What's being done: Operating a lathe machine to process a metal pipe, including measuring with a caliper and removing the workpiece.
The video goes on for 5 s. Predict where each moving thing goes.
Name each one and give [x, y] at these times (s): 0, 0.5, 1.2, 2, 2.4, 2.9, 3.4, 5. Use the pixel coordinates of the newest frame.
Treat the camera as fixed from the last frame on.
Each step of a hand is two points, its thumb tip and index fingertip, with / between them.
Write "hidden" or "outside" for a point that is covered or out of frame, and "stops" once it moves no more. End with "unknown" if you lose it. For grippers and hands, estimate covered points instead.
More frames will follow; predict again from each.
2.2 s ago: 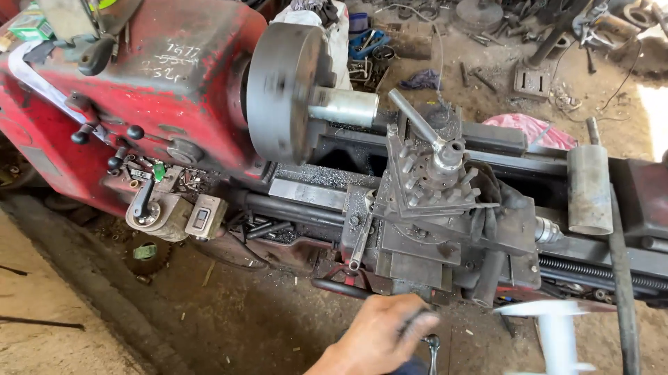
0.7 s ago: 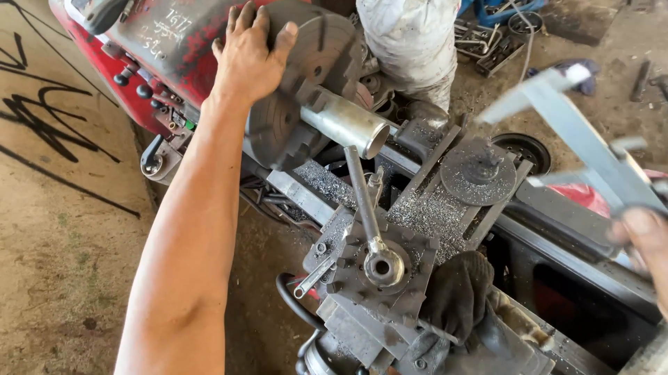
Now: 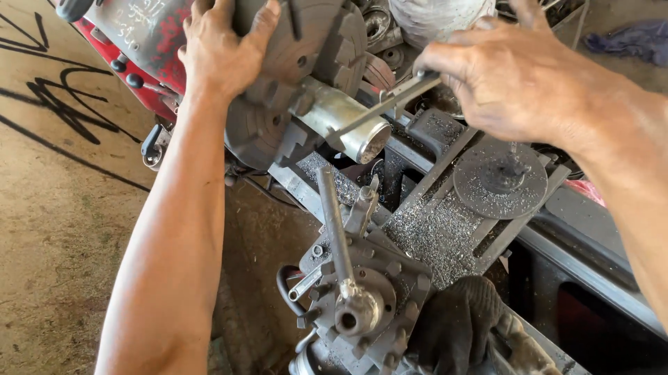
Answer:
steel vernier caliper: [384, 106] [385, 123] [391, 119] [384, 119] [379, 122] [378, 119] [380, 121] [370, 121]
round grey lathe chuck: [297, 83] [289, 84] [277, 83] [274, 85] [274, 86] [273, 82] [273, 75] [266, 71]
left hand: [273, 8]/outside [260, 55]/[222, 18] [246, 105]/[190, 55] [241, 106]/[193, 56] [240, 107]/[193, 56] [241, 103]/[195, 54] [239, 103]/[197, 53] [233, 105]/[193, 57]
right hand: [454, 89]/[418, 70] [447, 99]/[408, 85] [432, 84]/[408, 81] [427, 85]/[392, 85] [435, 86]/[396, 84] [431, 88]/[399, 93] [431, 89]/[407, 97] [425, 83]/[405, 94]

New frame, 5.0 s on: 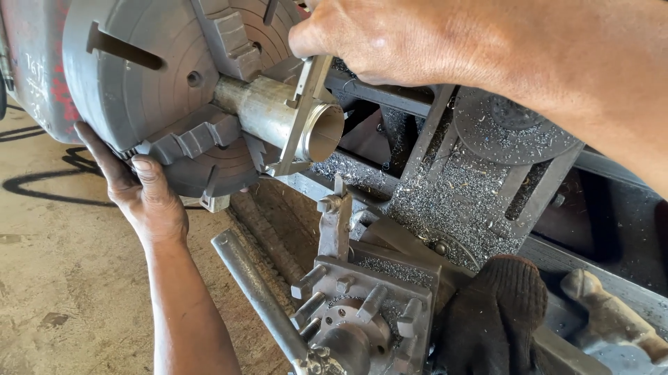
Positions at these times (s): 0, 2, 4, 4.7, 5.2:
steel vernier caliper: [305, 106] hidden outside outside outside
round grey lathe chuck: [179, 89] [196, 77] stops
left hand: [139, 162]/[76, 125] [220, 222]/[236, 237] outside outside outside
right hand: [353, 23]/[335, 50] outside outside outside outside

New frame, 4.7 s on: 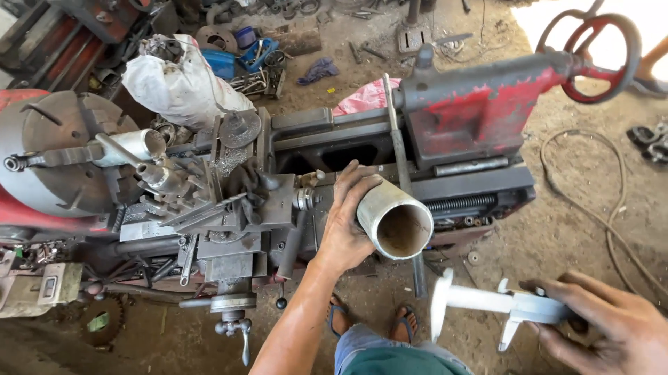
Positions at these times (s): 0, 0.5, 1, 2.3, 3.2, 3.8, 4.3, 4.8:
steel vernier caliper: [517, 305] [478, 297] [472, 305] [456, 309] [432, 306] [436, 315] [448, 322] [366, 308]
wide galvanized pipe piece: [390, 216] [408, 238] [411, 243] [414, 236] [407, 237] [409, 238] [399, 237] [313, 283]
left hand: [401, 227]/[380, 181] [415, 257]/[403, 208] [416, 264]/[404, 215] [412, 256]/[397, 215] [393, 240]/[387, 214] [394, 251]/[386, 216] [399, 257]/[381, 214] [343, 311]/[308, 254]
right hand: [533, 324]/[533, 285] [506, 319]/[497, 283] [503, 325]/[492, 291] [484, 336]/[469, 297] [458, 334]/[453, 297] [466, 342]/[459, 299] [475, 348]/[470, 301] unknown

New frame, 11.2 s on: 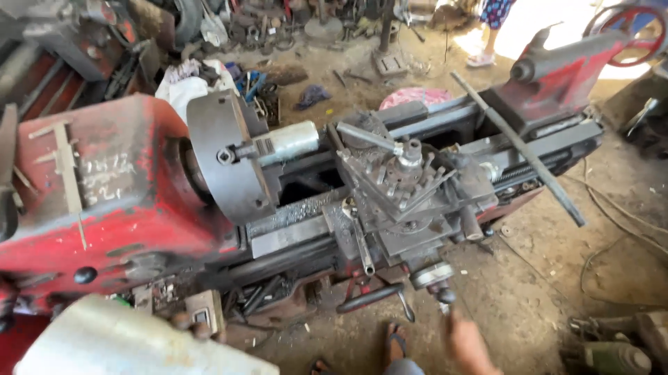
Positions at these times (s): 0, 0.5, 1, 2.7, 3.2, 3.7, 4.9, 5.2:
wide galvanized pipe piece: hidden [263, 339] [365, 308] hidden hidden hidden [547, 147] [550, 151]
metal file with dark handle: [7, 156] hidden hidden [27, 145] [132, 152] [525, 254] [522, 276] [518, 260]
right hand: [446, 311]/[451, 327] [451, 309]/[463, 334] [470, 325]/[473, 335] [14, 220]/[37, 196] [194, 327]/[202, 264] [554, 314]/[553, 326] [557, 342]/[570, 358] [550, 313]/[560, 323]

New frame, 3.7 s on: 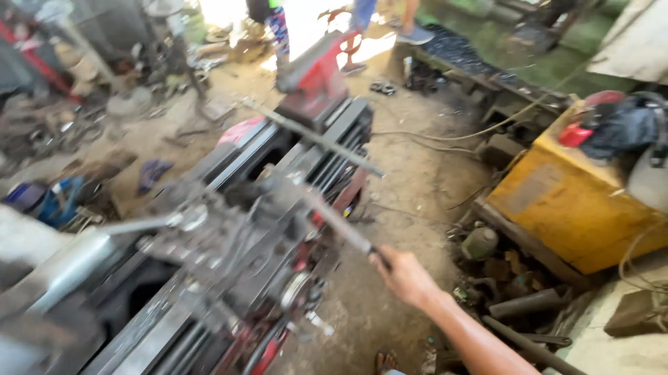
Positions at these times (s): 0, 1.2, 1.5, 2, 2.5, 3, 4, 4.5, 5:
wide galvanized pipe piece: hidden [262, 151] [270, 151] [314, 145] [254, 175] [275, 184] [274, 193] [264, 169] [290, 188]
metal file with dark handle: [339, 224] [334, 246] [330, 234] [344, 248] [325, 263] [337, 221] [345, 243] [329, 230] [332, 237]
left hand: outside/[187, 346] [253, 141]/[259, 132] [262, 138]/[274, 137] [313, 163]/[333, 133] [261, 168]/[259, 159] [287, 156]/[269, 183] [272, 182]/[274, 179] [258, 172]/[247, 154] [292, 178]/[294, 173]
right hand: [373, 258]/[380, 267] [364, 285]/[380, 290] [355, 265]/[367, 266] [363, 263]/[375, 268] [363, 303]/[373, 294] [374, 242]/[367, 231] [391, 270]/[382, 256] [367, 255]/[380, 258] [365, 252]/[362, 256]

